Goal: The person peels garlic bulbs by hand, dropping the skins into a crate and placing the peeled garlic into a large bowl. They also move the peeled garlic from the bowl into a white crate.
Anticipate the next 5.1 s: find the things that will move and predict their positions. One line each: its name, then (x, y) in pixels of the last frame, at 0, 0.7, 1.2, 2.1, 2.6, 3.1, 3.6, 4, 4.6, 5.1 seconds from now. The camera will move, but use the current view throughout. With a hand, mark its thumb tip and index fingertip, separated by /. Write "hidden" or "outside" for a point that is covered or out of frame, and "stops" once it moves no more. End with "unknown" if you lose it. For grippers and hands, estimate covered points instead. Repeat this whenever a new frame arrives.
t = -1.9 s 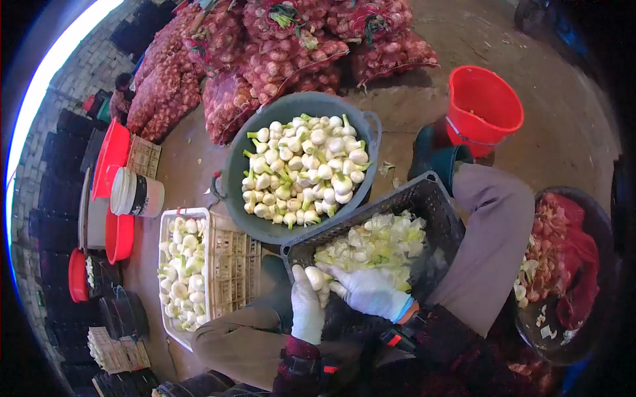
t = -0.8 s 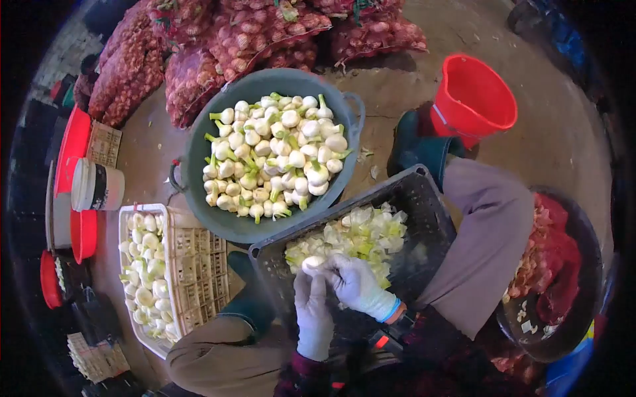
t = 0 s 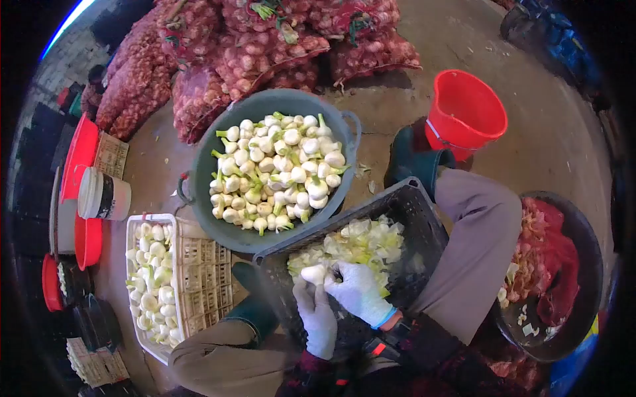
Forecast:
white garlic bulb: (314, 274) (220, 277) hidden hidden hidden hidden hidden hidden hidden hidden
white garlic bulb: hidden hidden (311, 178) (300, 294) (304, 291) (311, 288) (310, 283) (297, 288) (318, 269) (312, 273)
left hand: (319, 285)/(310, 271) (221, 297)/(227, 280) (320, 182)/(310, 172) (283, 290)/(299, 281) (286, 283)/(304, 280) (310, 286)/(307, 272) (308, 286)/(308, 273) (284, 298)/(286, 274) (311, 276)/(310, 263) (305, 284)/(309, 279)
right hand: (325, 277)/(330, 271) (336, 254)/(343, 256) (334, 277)/(344, 276) (319, 304)/(312, 283) (325, 298)/(324, 288) (326, 292)/(328, 283) (326, 271)/(331, 270) (335, 280)/(345, 272) (333, 269)/(339, 264) (334, 257)/(344, 255)

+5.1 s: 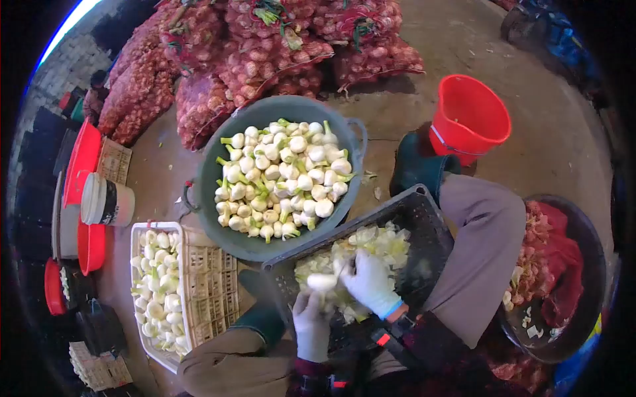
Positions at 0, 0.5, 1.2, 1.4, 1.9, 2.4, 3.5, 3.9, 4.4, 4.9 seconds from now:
white garlic bulb: (321, 282) (230, 287) hidden hidden hidden hidden hidden hidden hidden hidden
white garlic bulb: hidden hidden hidden (295, 199) (311, 293) (319, 296) (313, 294) (327, 275) (305, 293) hidden
left hand: (314, 293)/(319, 288) (257, 308)/(257, 298) (303, 189)/(305, 170) (303, 195)/(299, 178) (314, 298)/(307, 293) (314, 300)/(313, 294) (308, 301)/(312, 283) (321, 287)/(323, 274) (301, 307)/(315, 294) (212, 250)/(218, 243)
right hand: (343, 265)/(352, 263) (356, 271)/(356, 264) (347, 265)/(352, 265) (346, 263)/(347, 257) (329, 306)/(326, 283) (330, 298)/(334, 287) (329, 297)/(329, 293) (337, 278)/(342, 274) (348, 269)/(350, 265) (338, 275)/(341, 273)

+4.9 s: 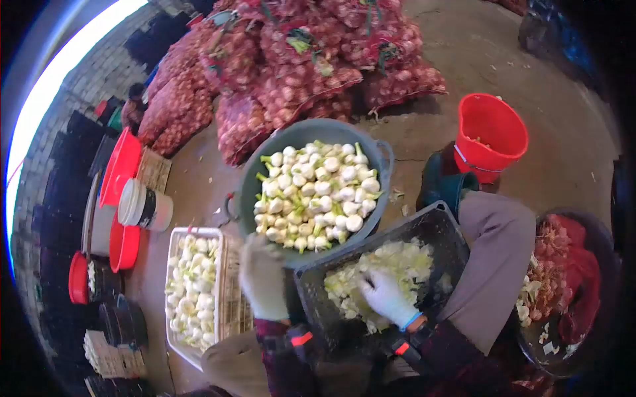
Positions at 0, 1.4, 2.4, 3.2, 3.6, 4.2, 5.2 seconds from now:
white garlic bulb: hidden (334, 302) (331, 294) (350, 286) (337, 290) hidden hidden
left hand: (252, 251)/(258, 245) (325, 302)/(336, 295) (326, 300)/(328, 283) (345, 292)/(345, 279) (335, 300)/(341, 290) (232, 229)/(238, 220) (317, 298)/(328, 287)
right hand: (361, 281)/(365, 280) (359, 297)/(357, 297) (361, 292)/(371, 288) (363, 285)/(367, 283) (364, 280)/(367, 280) (366, 279)/(372, 277) (346, 307)/(343, 291)

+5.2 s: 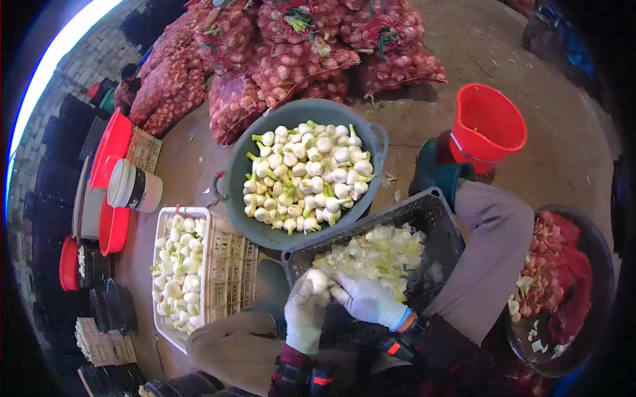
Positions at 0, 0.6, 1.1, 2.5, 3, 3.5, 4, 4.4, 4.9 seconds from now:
white garlic bulb: (316, 281) (334, 284) (337, 279) (334, 266) (324, 271) hidden hidden hidden hidden
white garlic bulb: hidden hidden hidden hidden hidden hidden (261, 160) (281, 207) (323, 292)
left hand: (305, 281)/(317, 270) (328, 278)/(336, 269) (335, 280)/(336, 271) (337, 269)/(336, 262) (321, 281)/(330, 275) (195, 242)/(200, 230) (267, 178)/(268, 163) (289, 212)/(281, 200) (327, 283)/(324, 279)
right hand: (334, 292)/(332, 274) (349, 285)/(355, 280) (349, 269)/(351, 269) (347, 266)/(354, 263) (340, 266)/(345, 260) (349, 268)/(357, 270) (353, 249)/(358, 251) (347, 261)/(342, 254) (342, 301)/(332, 280)

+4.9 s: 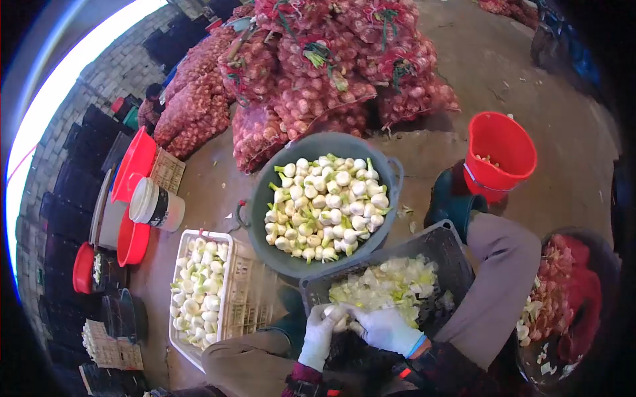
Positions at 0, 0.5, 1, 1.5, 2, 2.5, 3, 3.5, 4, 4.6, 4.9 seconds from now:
white garlic bulb: (337, 318) (337, 315) (331, 307) (337, 309) (349, 305) (330, 301) (342, 295) (344, 290) (347, 290) (346, 291) (322, 292)
left hand: (341, 310)/(338, 306) (336, 298)/(337, 309) (318, 298)/(334, 298) (324, 299)/(338, 302) (348, 304)/(347, 296) (318, 305)/(327, 292) (334, 300)/(339, 287) (338, 296)/(341, 284) (342, 295)/(341, 284) (340, 300)/(345, 293) (314, 308)/(325, 293)
right hand: (354, 326)/(346, 307) (353, 317)/(353, 309) (351, 314)/(350, 298) (354, 308)/(356, 302) (360, 302)/(364, 299) (385, 291)/(391, 287) (356, 298)/(361, 297) (356, 297)/(360, 297) (362, 293)/(363, 293) (382, 277)/(385, 278) (387, 280)/(396, 282)

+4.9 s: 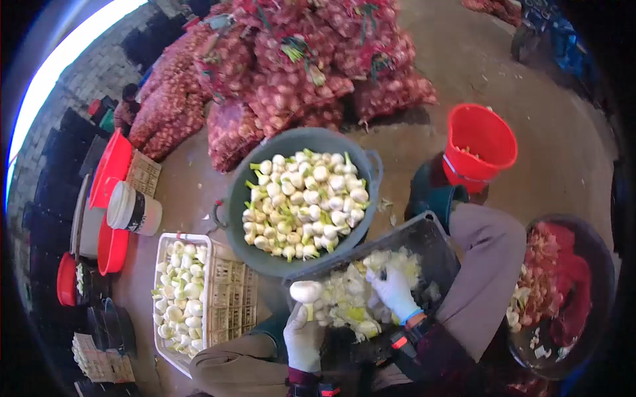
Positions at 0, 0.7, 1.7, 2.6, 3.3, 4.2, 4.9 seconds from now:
white garlic bulb: hidden hidden hidden hidden hidden (326, 311) (306, 333)
black plastic crate with garlic skins: (372, 292) (370, 294) (366, 286) (358, 296) stops
left hand: (299, 308)/(309, 291) (306, 305)/(302, 303) (270, 270)/(264, 262) (279, 298)/(269, 288) (257, 212)/(257, 213) (307, 309)/(322, 294) (288, 326)/(301, 320)
right hand: (372, 275)/(381, 276) (437, 222)/(448, 217) (374, 168)/(377, 170) (408, 228)/(417, 222) (340, 241)/(340, 236) (356, 310)/(344, 291) (321, 332)/(319, 325)

